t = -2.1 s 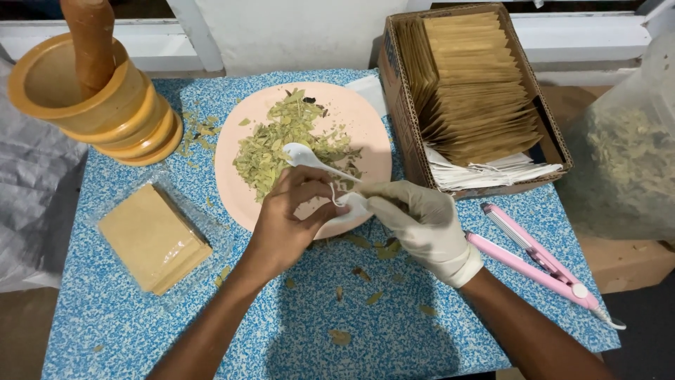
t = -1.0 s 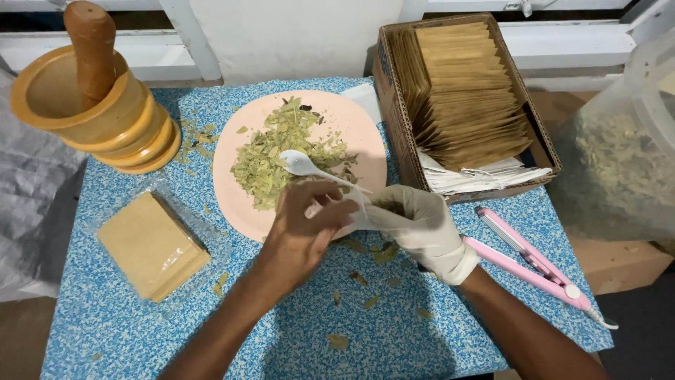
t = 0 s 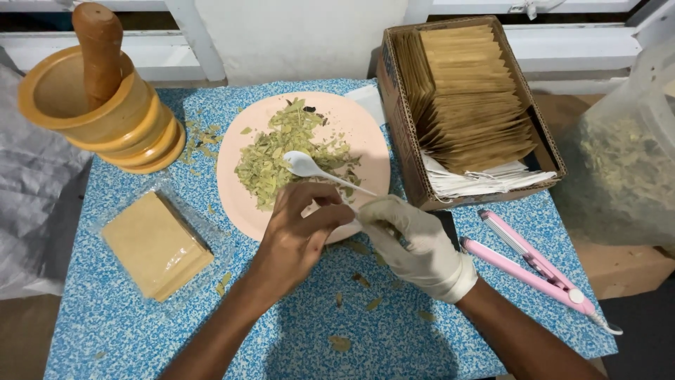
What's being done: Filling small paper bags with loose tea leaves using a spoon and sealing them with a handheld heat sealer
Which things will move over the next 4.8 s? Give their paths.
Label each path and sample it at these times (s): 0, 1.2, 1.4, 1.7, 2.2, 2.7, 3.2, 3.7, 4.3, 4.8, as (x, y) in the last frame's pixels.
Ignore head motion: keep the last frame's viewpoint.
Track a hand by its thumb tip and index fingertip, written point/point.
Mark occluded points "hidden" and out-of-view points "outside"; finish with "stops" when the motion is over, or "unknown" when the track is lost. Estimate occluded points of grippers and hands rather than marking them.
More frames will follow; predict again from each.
small white tea bag: (351, 225) (350, 226) (348, 215) (348, 219) (349, 223) (351, 221) (351, 222) (351, 225) (353, 236) (369, 233)
left hand: (342, 219)/(352, 221) (351, 225)/(351, 206) (374, 254)/(347, 185) (368, 242)/(348, 196) (354, 241)/(353, 202) (367, 247)/(354, 197) (369, 248)/(356, 196) (365, 242)/(351, 197) (349, 219)/(350, 217) (356, 222)/(355, 220)
right hand: (365, 227)/(358, 220) (353, 231)/(349, 227) (358, 225)/(352, 216) (355, 225)/(352, 217) (349, 227)/(346, 224) (354, 219)/(352, 216) (353, 218)/(354, 212) (347, 224)/(348, 204) (346, 237)/(350, 218) (353, 242)/(353, 223)

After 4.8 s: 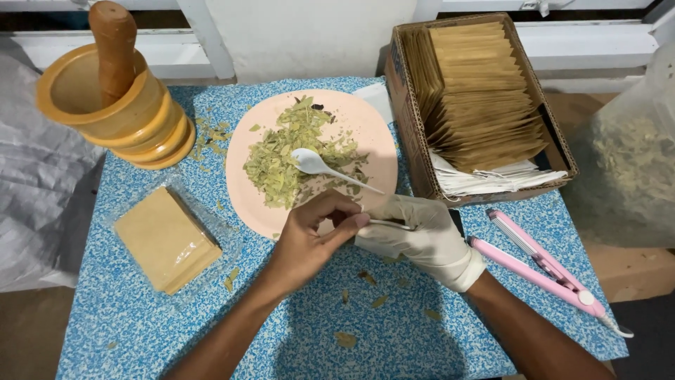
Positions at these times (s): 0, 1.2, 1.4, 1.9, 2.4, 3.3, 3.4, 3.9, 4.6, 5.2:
small white tea bag: (376, 230) (380, 230) (382, 224) (379, 240) (390, 226) (380, 230) (380, 230) (376, 230) (371, 206) (375, 213)
left hand: (362, 219)/(362, 217) (348, 203)/(351, 203) (354, 205)/(356, 205) (359, 222)/(364, 216) (344, 208)/(343, 199) (365, 227)/(362, 204) (364, 226)/(363, 204) (365, 222)/(364, 210) (357, 204)/(351, 193) (357, 212)/(352, 207)
right hand: (359, 239)/(359, 219) (376, 215)/(379, 212) (379, 209)/(378, 204) (376, 209)/(379, 198) (377, 201)/(380, 193) (366, 208)/(375, 207) (370, 205)/(377, 200) (362, 212)/(366, 197) (345, 226)/(344, 206) (354, 228)/(359, 221)

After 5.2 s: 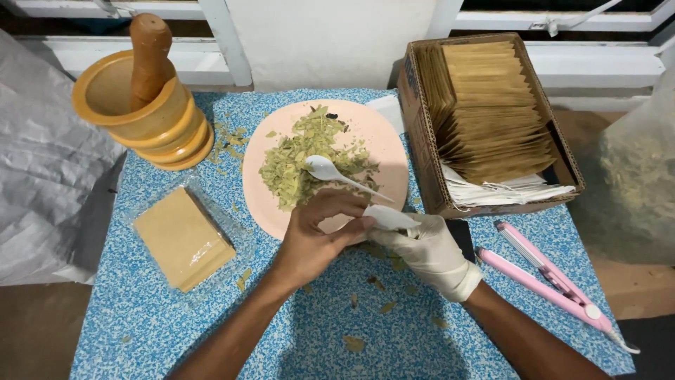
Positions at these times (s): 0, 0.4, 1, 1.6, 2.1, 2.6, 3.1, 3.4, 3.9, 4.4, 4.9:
small white tea bag: (388, 220) (387, 221) (380, 211) (382, 221) (372, 222) (373, 221) (373, 220) (369, 222) (370, 219) stops
left hand: (371, 217)/(367, 212) (367, 225)/(364, 219) (362, 219)/(356, 215) (369, 218)/(365, 214) (362, 220)/(355, 212) (361, 221)/(354, 214) (359, 216)/(354, 211) (360, 219)/(353, 213) (356, 211)/(354, 202) (349, 215)/(350, 204) (354, 217)/(355, 207)
right hand: (366, 233)/(371, 227) (361, 234)/(367, 223) (363, 231)/(367, 200) (383, 213)/(387, 203) (386, 213)/(388, 198) (373, 219)/(375, 208) (378, 210)/(380, 212) (377, 216)/(385, 227) (373, 216)/(384, 229) (450, 275)/(452, 232) (507, 287)/(547, 237)

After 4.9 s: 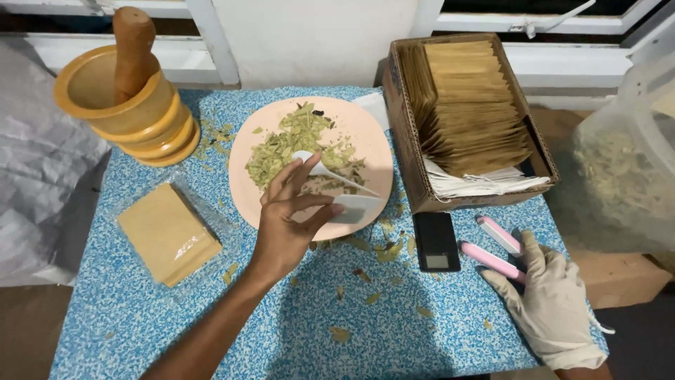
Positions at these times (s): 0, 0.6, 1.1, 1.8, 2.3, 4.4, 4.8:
small white tea bag: (354, 209) (350, 206) (342, 197) (331, 188) (336, 195) (335, 225) (336, 225)
pink handheld heat sealer: (524, 267) (523, 267) (444, 226) (384, 191) (389, 193) (369, 213) (369, 212)
left hand: (339, 210)/(339, 201) (334, 207)/(336, 197) (329, 201)/(330, 184) (318, 192)/(317, 189) (325, 201)/(321, 201) (334, 221)/(333, 216) (335, 222)/(334, 217)
right hand: (488, 279)/(526, 229) (497, 275)/(520, 234) (407, 232)/(407, 184) (348, 205)/(351, 165) (357, 205)/(355, 163) (381, 214)/(386, 188) (366, 204)/(368, 206)

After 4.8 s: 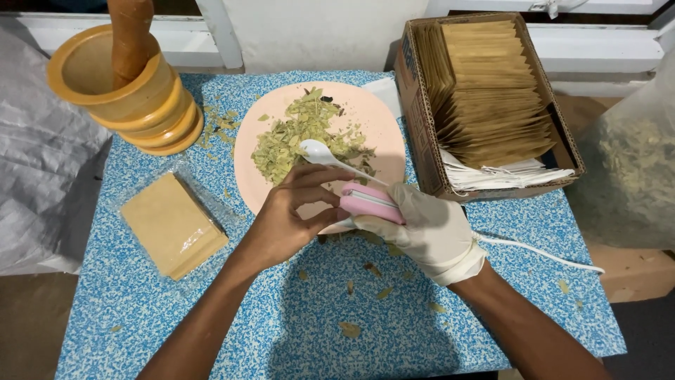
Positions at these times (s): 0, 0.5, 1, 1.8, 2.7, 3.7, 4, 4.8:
left hand: (348, 216)/(346, 211) (349, 210)/(348, 210) (349, 209)/(347, 210) (347, 210)/(346, 202) stops
right hand: (379, 197)/(380, 199) (364, 217)/(386, 210) (365, 221)/(387, 219) (373, 223)/(389, 212) (364, 220)/(390, 215) (373, 218)/(398, 218) stops

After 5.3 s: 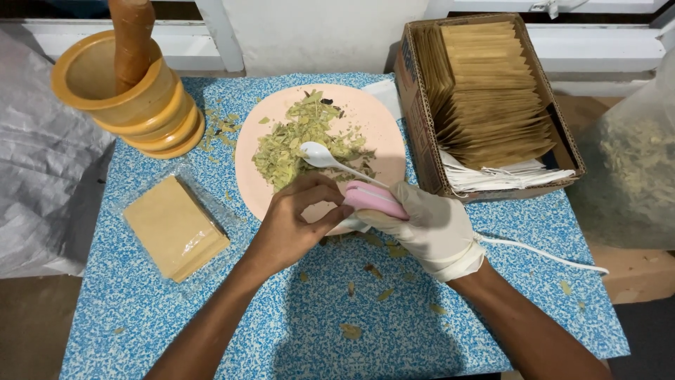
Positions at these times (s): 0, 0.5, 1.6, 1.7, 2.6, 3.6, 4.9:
right hand: (370, 218)/(397, 216) (368, 218)/(395, 216) (363, 220)/(390, 217) (363, 220)/(390, 217) (362, 221)/(392, 219) (362, 222)/(394, 221) (357, 228)/(388, 210)

